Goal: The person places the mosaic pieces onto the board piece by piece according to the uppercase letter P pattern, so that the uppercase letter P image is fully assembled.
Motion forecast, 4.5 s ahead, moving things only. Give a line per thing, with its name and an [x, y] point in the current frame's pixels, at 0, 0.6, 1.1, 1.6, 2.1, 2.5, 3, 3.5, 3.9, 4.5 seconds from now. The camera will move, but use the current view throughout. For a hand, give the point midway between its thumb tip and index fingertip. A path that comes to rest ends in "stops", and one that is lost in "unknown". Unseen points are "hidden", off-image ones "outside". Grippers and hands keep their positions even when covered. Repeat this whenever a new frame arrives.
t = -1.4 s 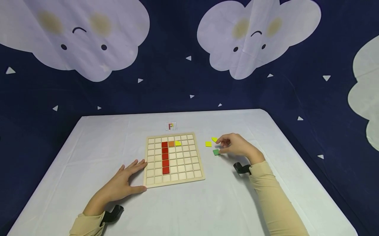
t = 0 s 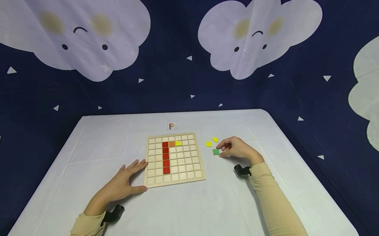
green square tile: [216, 152] [213, 151] [198, 151] [182, 153] [175, 155] stops
right hand: [220, 154] [216, 153] [200, 153] [184, 154] [177, 157] [176, 157] [176, 157] [176, 157] [180, 150] [205, 135]

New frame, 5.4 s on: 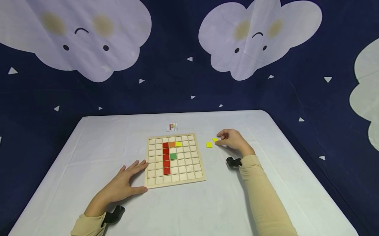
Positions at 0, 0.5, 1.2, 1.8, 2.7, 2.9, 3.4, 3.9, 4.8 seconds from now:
yellow quarter-circle tile: [216, 140] [216, 140] [217, 139] [216, 139] [200, 145] [196, 148] [185, 152] [180, 155] [180, 156]
right hand: [217, 140] [218, 140] [216, 141] [215, 140] [199, 147] [195, 150] [184, 154] [179, 157] [183, 153]

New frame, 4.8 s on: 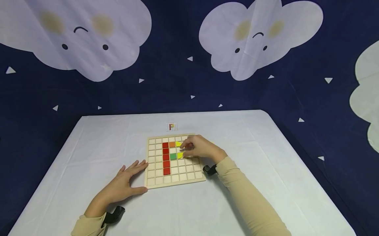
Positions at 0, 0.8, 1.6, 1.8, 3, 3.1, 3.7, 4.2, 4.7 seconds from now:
yellow square tile: [209, 145] [209, 145] [209, 144] [206, 143] [186, 144] [184, 144] [182, 148] stops
right hand: [182, 153] [208, 145] [210, 145] [207, 144] [187, 145] [186, 146] [182, 149] stops

